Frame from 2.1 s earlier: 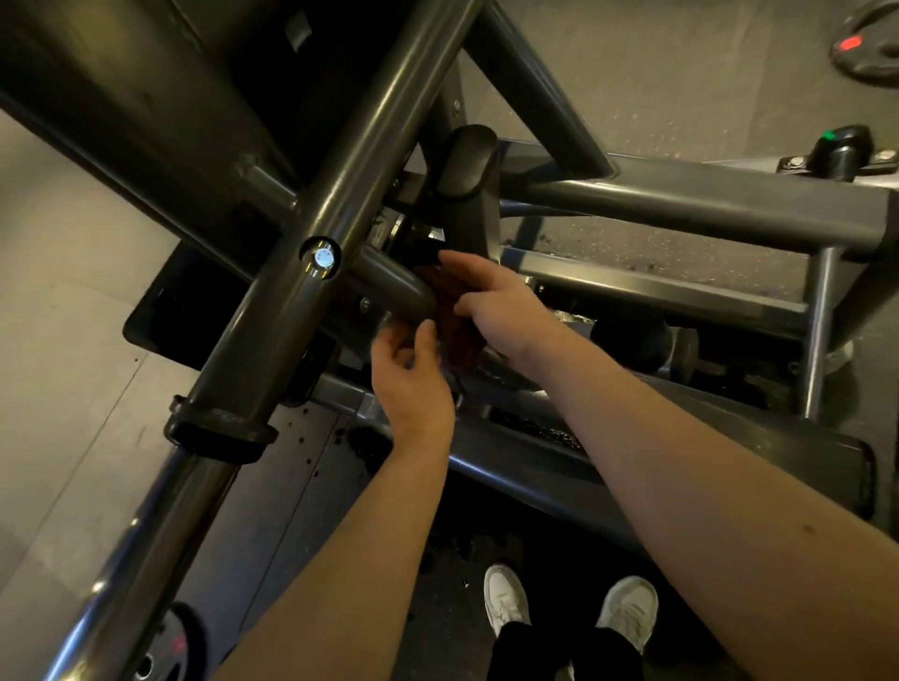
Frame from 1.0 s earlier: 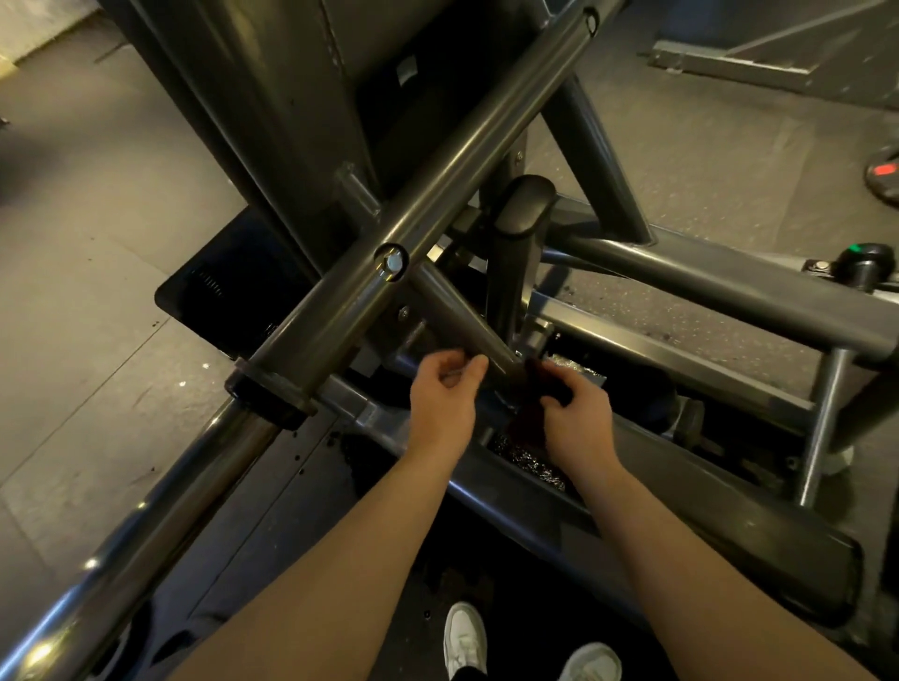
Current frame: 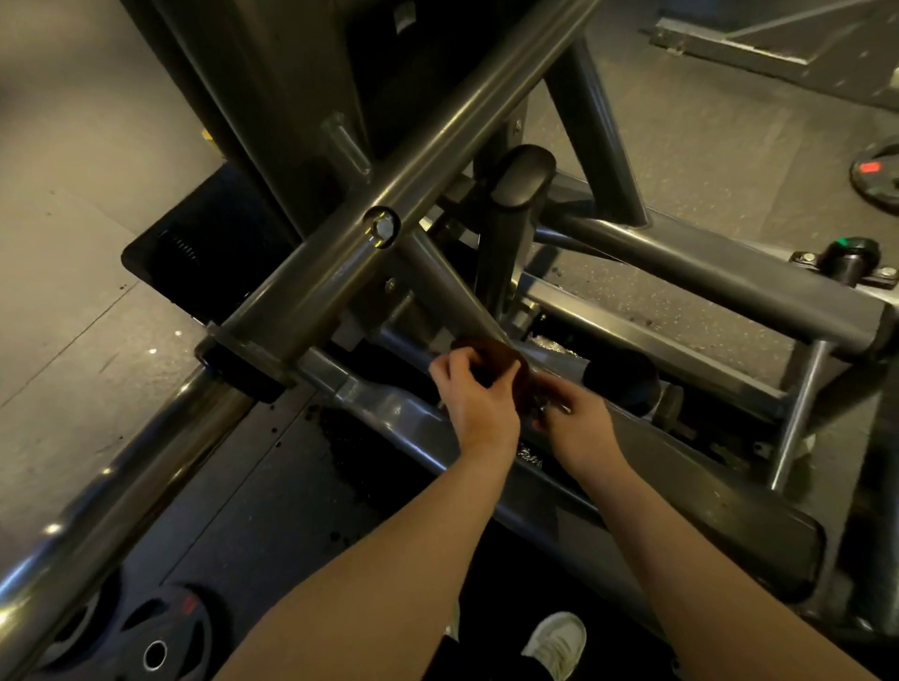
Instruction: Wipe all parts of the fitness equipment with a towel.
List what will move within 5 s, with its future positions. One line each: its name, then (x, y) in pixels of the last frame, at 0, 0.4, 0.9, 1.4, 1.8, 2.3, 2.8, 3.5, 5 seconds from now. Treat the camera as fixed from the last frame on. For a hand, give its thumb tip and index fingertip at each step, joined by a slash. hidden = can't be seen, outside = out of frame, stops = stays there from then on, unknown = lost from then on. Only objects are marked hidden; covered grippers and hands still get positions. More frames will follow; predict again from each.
dark red towel: (503, 379) (526, 461) (535, 595) (554, 673) outside (574, 635) (614, 631) outside (578, 532)
left hand: (512, 355)/(491, 350) (521, 442)/(507, 426) (532, 572)/(531, 553) (555, 645)/(549, 624) outside/(573, 644) (582, 607)/(586, 590) (625, 603)/(633, 590) (603, 591)/(613, 555) (481, 510)/(485, 481)
right hand: (548, 409)/(528, 374) (574, 453)/(564, 424) (548, 583)/(541, 580) (565, 672)/(563, 678) outside (589, 644)/(593, 629) (641, 651)/(642, 632) (679, 673)/(708, 656) (553, 541)/(570, 514)

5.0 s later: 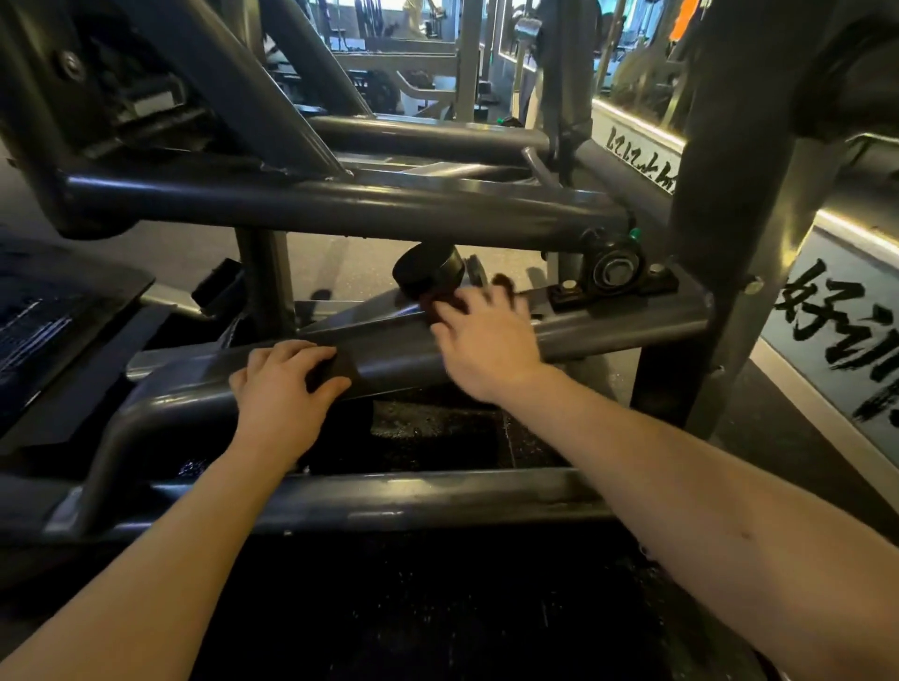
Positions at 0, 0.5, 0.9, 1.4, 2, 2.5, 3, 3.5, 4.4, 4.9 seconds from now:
dark red towel: (457, 303) (400, 315) (472, 296) (405, 317) (482, 249) (412, 246) (247, 222) (189, 225) (317, 341) (405, 327)
left hand: (341, 377)/(331, 345) (332, 384)/(324, 345) (316, 375)/(301, 342) (318, 374)/(301, 341) (354, 364)/(344, 332) (326, 372)/(306, 340) (261, 381)/(240, 358) (239, 386)/(210, 362) (285, 383)/(261, 356) (276, 384)/(259, 354)
right hand: (438, 323)/(441, 306) (369, 340)/(374, 313) (424, 313)/(433, 294) (399, 334)/(391, 316) (506, 233)/(523, 220) (423, 241)/(436, 234) (248, 231)/(261, 226) (190, 217)/(207, 212) (312, 358)/(307, 347) (407, 311)/(413, 313)

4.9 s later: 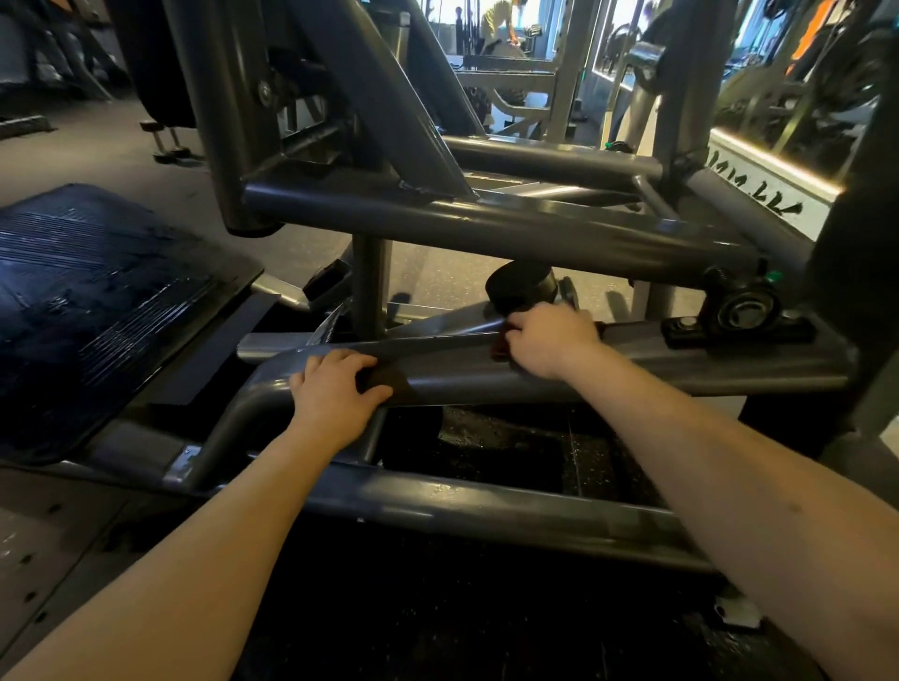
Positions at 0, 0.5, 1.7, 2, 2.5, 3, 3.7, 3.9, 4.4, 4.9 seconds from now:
dark red towel: (508, 344) (505, 358) (715, 368) (719, 389) (761, 380) (592, 363) (442, 360) (464, 365) (465, 436) (430, 481)
left hand: (387, 382)/(373, 353) (409, 377)/(399, 351) (538, 392)/(545, 359) (536, 393)/(545, 359) (530, 394)/(540, 360) (449, 387)/(449, 355) (398, 363)/(398, 363) (410, 348)/(406, 331) (437, 403)/(438, 403) (425, 403)/(427, 416)
right hand: (514, 329)/(516, 331) (503, 361)/(494, 339) (661, 397)/(699, 355) (663, 392)/(727, 361) (712, 384)/(775, 357) (567, 389)/(565, 351) (453, 335)/(430, 329) (464, 314)/(445, 316) (473, 376)/(458, 381) (449, 477)/(450, 465)

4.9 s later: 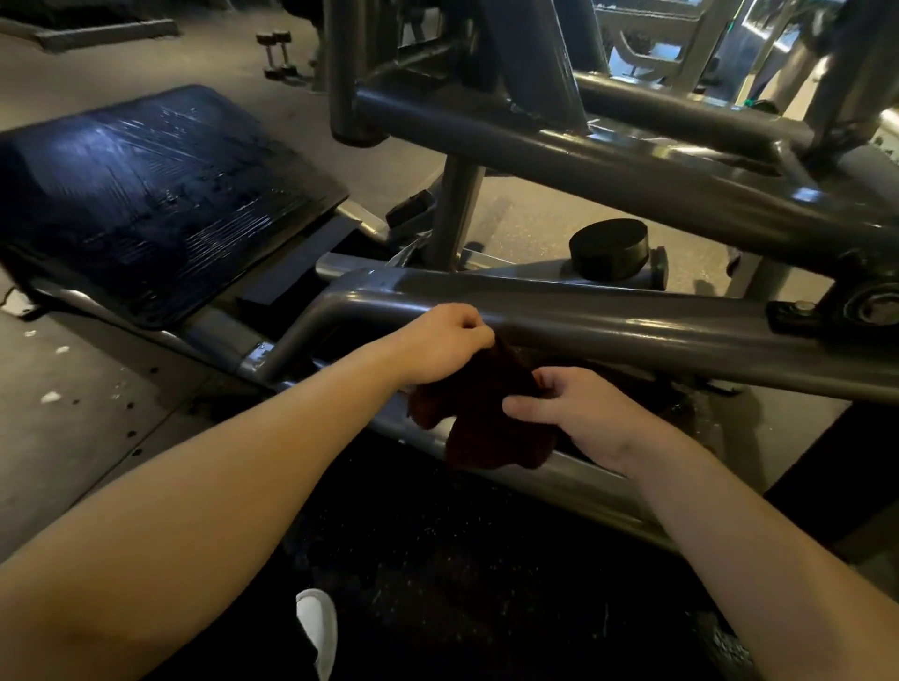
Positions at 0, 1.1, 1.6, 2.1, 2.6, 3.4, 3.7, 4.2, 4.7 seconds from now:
dark red towel: (485, 407) (502, 374) (508, 363) (520, 359) (609, 320) (580, 313) (537, 307) (489, 291) (373, 287)
left hand: (494, 333)/(493, 346) (482, 340)/(491, 363) (474, 333)/(462, 310) (487, 349)/(488, 314) (589, 284)/(581, 257) (645, 306)/(647, 279) (570, 294)/(583, 276) (511, 279)/(518, 276) (386, 260)/(393, 256)
right hand: (504, 406)/(505, 399) (554, 311)/(531, 312) (562, 295)/(543, 331) (566, 316)/(574, 317) (652, 271)/(665, 264) (670, 307)/(651, 294) (603, 318)/(607, 274) (530, 329)/(539, 301) (463, 328)/(482, 293)

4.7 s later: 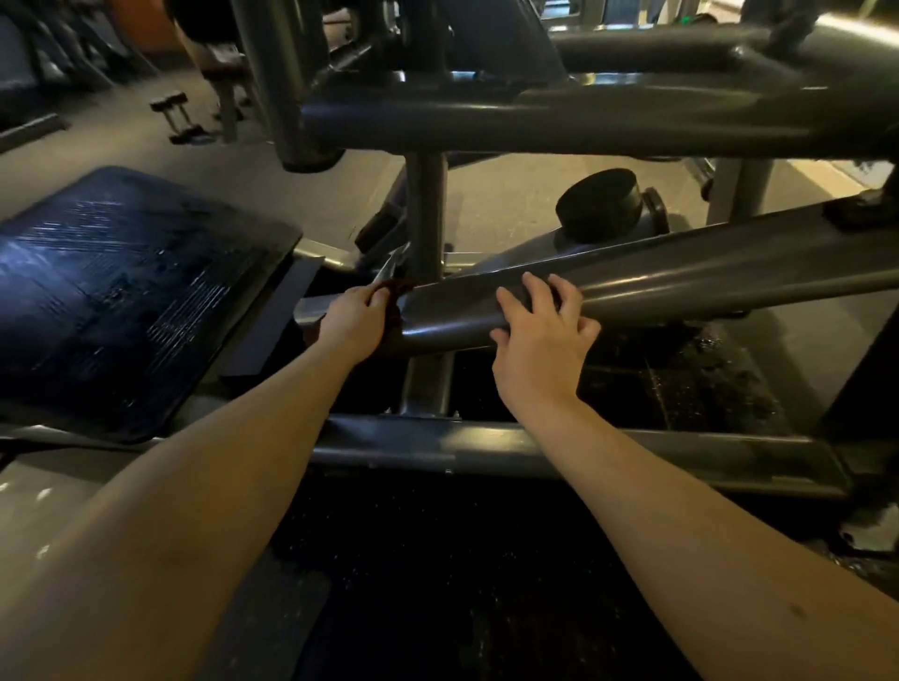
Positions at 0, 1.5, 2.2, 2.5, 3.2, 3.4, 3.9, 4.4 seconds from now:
dark red towel: (377, 320) (307, 386) (315, 357) (295, 391) (276, 411) (280, 405) (291, 391) (280, 413)
left hand: (383, 287)/(387, 280) (295, 370)/(317, 373) (315, 334)/(330, 344) (287, 382)/(294, 403) (272, 415)/(280, 413) (277, 411)/(283, 407) (284, 395)/(293, 385) (272, 415)/(280, 417)
right hand: (498, 334)/(505, 290) (358, 364)/(351, 320) (342, 367)/(336, 327) (342, 367)/(335, 327) (343, 369)/(335, 328) (341, 370)/(334, 329) (326, 372)/(328, 331) (327, 377)/(330, 334)

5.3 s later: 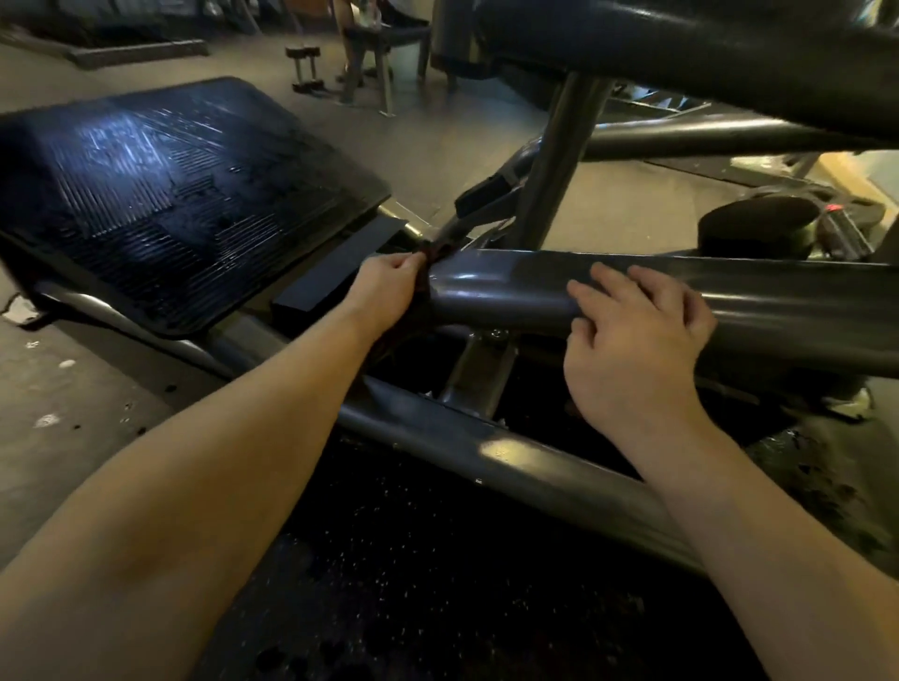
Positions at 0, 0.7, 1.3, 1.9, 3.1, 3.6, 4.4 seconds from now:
dark red towel: (419, 288) (610, 395) (696, 182) (598, 272) (734, 324) outside outside
left hand: (422, 252)/(434, 255) (631, 281)/(640, 305) (478, 266)/(476, 249) (455, 276)/(456, 262) (568, 296)/(566, 266) (643, 315)/(638, 267) outside
right hand: (574, 314)/(573, 273) (650, 328)/(614, 310) (680, 174)/(649, 187) (533, 263)/(547, 253) (691, 351)/(722, 284) outside outside

